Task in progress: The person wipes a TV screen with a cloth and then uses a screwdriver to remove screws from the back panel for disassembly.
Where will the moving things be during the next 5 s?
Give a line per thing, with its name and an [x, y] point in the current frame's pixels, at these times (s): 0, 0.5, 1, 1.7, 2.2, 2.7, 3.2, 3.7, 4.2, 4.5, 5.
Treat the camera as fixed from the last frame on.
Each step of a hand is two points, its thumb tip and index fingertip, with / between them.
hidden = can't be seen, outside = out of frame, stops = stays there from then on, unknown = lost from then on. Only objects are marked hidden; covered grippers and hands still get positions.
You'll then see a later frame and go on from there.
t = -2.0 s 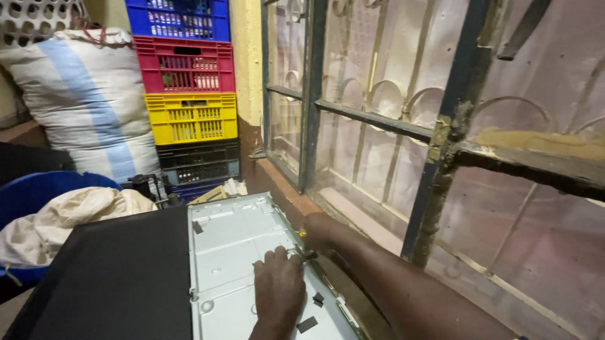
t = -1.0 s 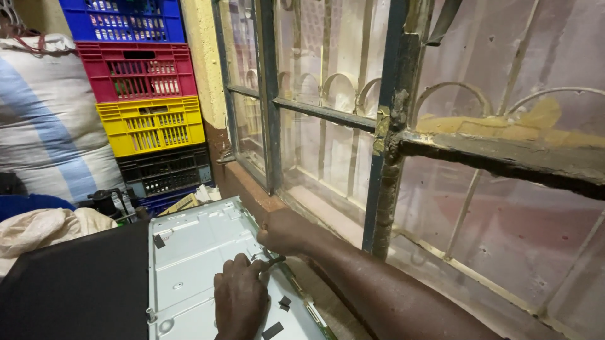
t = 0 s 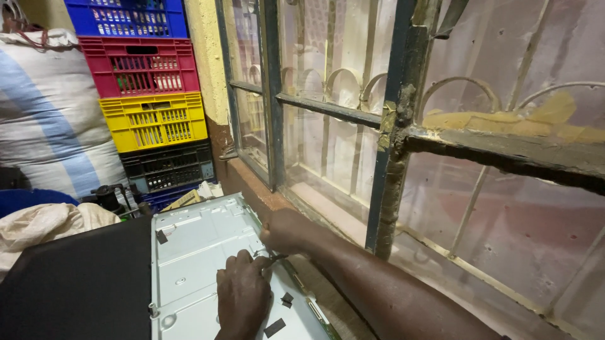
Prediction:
left hand: [265, 269]/[269, 267] [265, 269]/[269, 264] [264, 270]/[264, 266] [263, 266]/[268, 267] [264, 267]/[268, 268] [262, 268]/[268, 270] [260, 274]/[268, 267] [260, 267]/[269, 271] [262, 258]/[272, 274] [261, 282]/[268, 281] [263, 262]/[271, 275]
right hand: [267, 234]/[274, 247] [262, 232]/[273, 243] [266, 227]/[275, 237] [271, 230]/[276, 238] [269, 233]/[275, 241] [267, 239]/[261, 219] [245, 230]/[267, 232] [250, 235]/[261, 238] [271, 237]/[271, 241] [278, 241]/[279, 242] [248, 236]/[265, 233]

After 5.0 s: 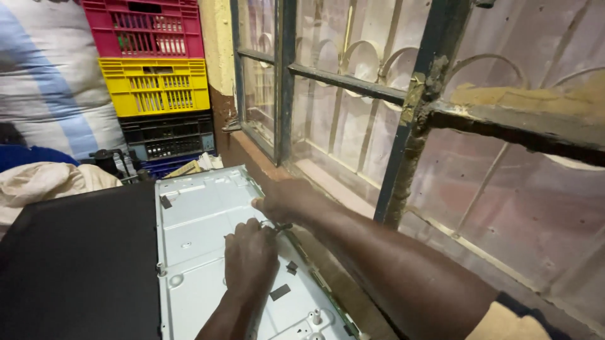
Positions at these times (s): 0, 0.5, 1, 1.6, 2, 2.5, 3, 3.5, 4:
left hand: [269, 229]/[275, 243] [264, 242]/[273, 241] [265, 232]/[270, 244] [261, 241]/[268, 240] [264, 231]/[270, 244] [262, 239]/[267, 244] stops
right hand: [256, 203]/[271, 202] [269, 203]/[263, 187] [254, 198]/[275, 202] [274, 208]/[271, 209] [273, 207]/[269, 196] [271, 206]/[279, 207] [271, 206]/[278, 212] [275, 213]/[272, 210] [276, 208]/[277, 206]

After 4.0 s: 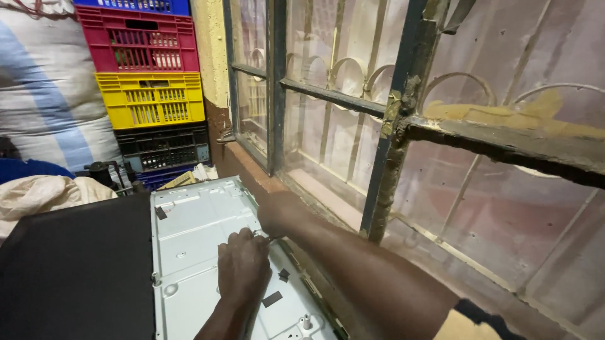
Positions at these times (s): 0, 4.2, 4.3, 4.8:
yellow-handled screwdriver: hidden [428, 297] [408, 267] [354, 265]
dark ribbed curved stand bracket: hidden [372, 302] [363, 280] [331, 293]
left hand: [259, 246]/[265, 251] [300, 317]/[310, 322] [260, 328]/[265, 296] [285, 318]/[290, 297]
right hand: [271, 217]/[272, 216] [403, 311]/[389, 298] [390, 283]/[378, 278] [353, 284]/[340, 282]

